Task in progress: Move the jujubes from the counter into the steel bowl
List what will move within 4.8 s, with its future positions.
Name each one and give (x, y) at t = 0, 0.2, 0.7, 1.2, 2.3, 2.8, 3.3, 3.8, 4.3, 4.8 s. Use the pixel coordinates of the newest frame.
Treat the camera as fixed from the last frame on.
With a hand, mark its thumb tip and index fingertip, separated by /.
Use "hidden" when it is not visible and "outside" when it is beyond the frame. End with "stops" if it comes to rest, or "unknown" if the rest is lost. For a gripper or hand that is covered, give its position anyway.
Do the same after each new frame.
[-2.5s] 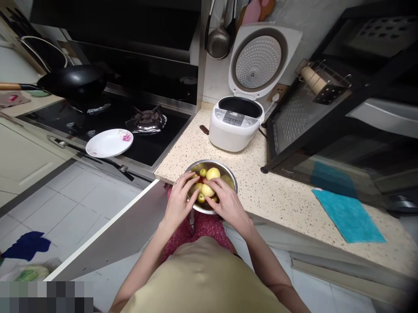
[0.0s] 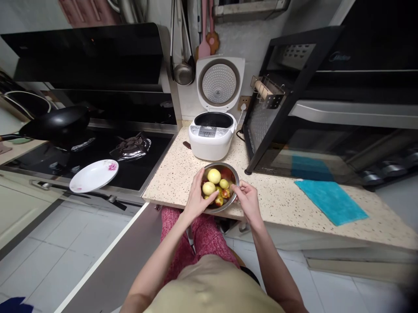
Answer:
steel bowl: (219, 187) (222, 182) (225, 174) (228, 171) (237, 169) (246, 173) (239, 181) (178, 199) (177, 199) (180, 198)
large pale yellow fruit: (214, 176) (214, 173) (211, 172) hidden hidden hidden (200, 175) stops
left hand: (217, 191)/(205, 168) (221, 185)/(209, 163) (222, 181)/(212, 163) (226, 185)/(211, 164) (227, 190)/(216, 167) (227, 191)/(214, 167) (201, 186)/(200, 174) (162, 199)/(157, 185) (160, 201)/(157, 188) (162, 199)/(154, 186)
right hand: (230, 184)/(237, 193) (233, 176)/(242, 185) (236, 163)/(243, 170) (239, 157)/(245, 163) (244, 159)/(246, 165) (259, 167)/(264, 175) (260, 174)/(270, 186) (205, 187)/(209, 197) (231, 183)/(229, 183) (225, 187)/(225, 181)

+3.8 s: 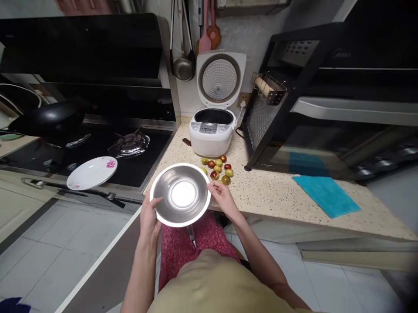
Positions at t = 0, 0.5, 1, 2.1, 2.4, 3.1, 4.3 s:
olive-brown jujube: (226, 180) (226, 180) (225, 180) (189, 186) stops
yellow-green jujube: (219, 184) (219, 184) (219, 184) (219, 184) (219, 184) (219, 184) (193, 193)
left hand: (165, 196)/(159, 182) (163, 198)/(159, 184) (164, 196)/(155, 183) (180, 197)/(183, 187) (180, 198)/(183, 188) (182, 198)/(184, 190) (197, 196)/(194, 183)
right hand: (208, 183)/(212, 192) (233, 179)/(231, 179) (226, 183)/(226, 177) (192, 189)/(185, 186) (192, 189)/(185, 185) (221, 185)/(217, 180) (200, 198)/(189, 186)

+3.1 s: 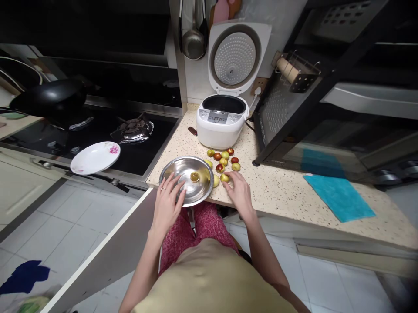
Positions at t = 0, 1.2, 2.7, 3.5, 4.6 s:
yellow-green jujube: (225, 178) (197, 187) hidden (186, 174) (186, 174)
yellow-green speckled jujube: (236, 167) (236, 167) (228, 171) (200, 183) (179, 178)
left hand: (185, 191)/(188, 182) (202, 190)/(199, 176) (195, 182)/(201, 169) (198, 189)/(202, 181) (179, 181)/(181, 176)
right hand: (226, 180)/(223, 174) (205, 193)/(194, 180) (225, 173)/(225, 166) (205, 189)/(202, 181) (237, 170)/(236, 157)

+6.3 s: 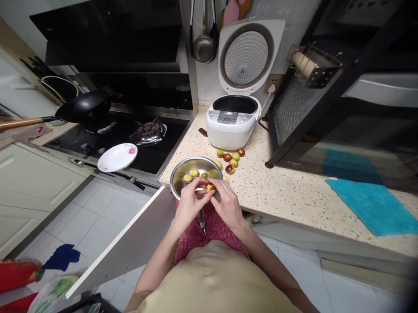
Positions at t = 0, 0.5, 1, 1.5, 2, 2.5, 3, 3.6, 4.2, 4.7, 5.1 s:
red and yellow jujube: (209, 188) (189, 186) stops
dark red and yellow jujube: (230, 169) (230, 169) (230, 169) (233, 172) (235, 177) (218, 185) (198, 182) (199, 183) (197, 180) hidden hidden
yellow-brown jujube: (234, 163) (234, 163) (234, 163) (234, 163) (234, 163) (234, 163) (234, 163) (234, 163) (233, 164) (235, 167) (225, 176)
left hand: (212, 190)/(209, 184) (189, 188)/(190, 185) (190, 188)/(189, 185) (194, 189)/(194, 183) (213, 192)/(215, 185) (216, 192)/(222, 180) (200, 187)/(201, 180) (194, 187)/(200, 181) (196, 184)/(196, 177) (203, 188)/(203, 184) (212, 187)/(212, 180)
right hand: (212, 192)/(205, 180) (228, 183)/(226, 175) (235, 176)/(227, 167) (234, 175)/(230, 168) (233, 178)/(231, 173) (217, 190)/(219, 183) (219, 188)/(219, 181) (230, 181)/(231, 173) (236, 169)/(232, 160) (235, 170)/(232, 163) (226, 180)/(223, 172)

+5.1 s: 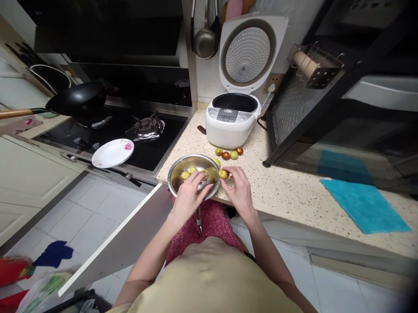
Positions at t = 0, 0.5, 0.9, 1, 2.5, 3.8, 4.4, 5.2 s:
yellow-brown jujube: (223, 174) (203, 184) (193, 186) (194, 186) hidden hidden hidden (194, 187)
light green jujube: (234, 155) (234, 155) (234, 155) (234, 155) (236, 160) (201, 179) (204, 182) (203, 183)
left hand: (211, 185)/(211, 178) (204, 188)/(203, 181) (192, 190)/(192, 184) (192, 190)/(193, 186) (202, 195)/(204, 197) (201, 185)/(203, 177) (203, 184)/(207, 180) unknown
right hand: (224, 178)/(221, 170) (209, 189)/(200, 180) (215, 185)/(212, 178) (217, 184)/(213, 177) (237, 164)/(234, 160) (219, 187)/(214, 182) (232, 184)/(227, 183) (239, 152)/(239, 150)

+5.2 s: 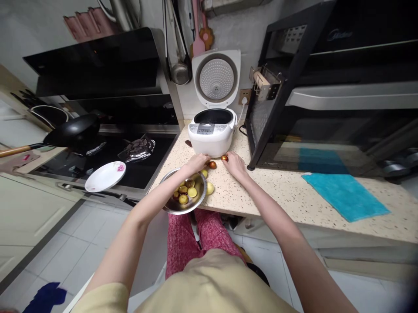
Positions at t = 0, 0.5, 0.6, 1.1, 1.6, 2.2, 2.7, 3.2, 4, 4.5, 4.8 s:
green jujube: (201, 159) (200, 157) (199, 157) (172, 188) (172, 196) stops
dark red jujube: (225, 158) (223, 159) (222, 159) (194, 170) (186, 181) (187, 178) (187, 178) (187, 178) (187, 178) (187, 178) hidden
red-brown jujube: (212, 165) (212, 165) (212, 165) (212, 165) (212, 165) (212, 165) (211, 165) (204, 170) (197, 188) stops
right hand: (224, 160)/(224, 158) (223, 163)/(221, 159) (220, 163)/(218, 159) (194, 174)/(191, 170) (188, 177)/(182, 179) (198, 169)/(188, 168) (213, 168)/(209, 166) (204, 174)/(199, 167) (199, 191)/(193, 188) (204, 190)/(201, 188) (216, 193)/(213, 191)

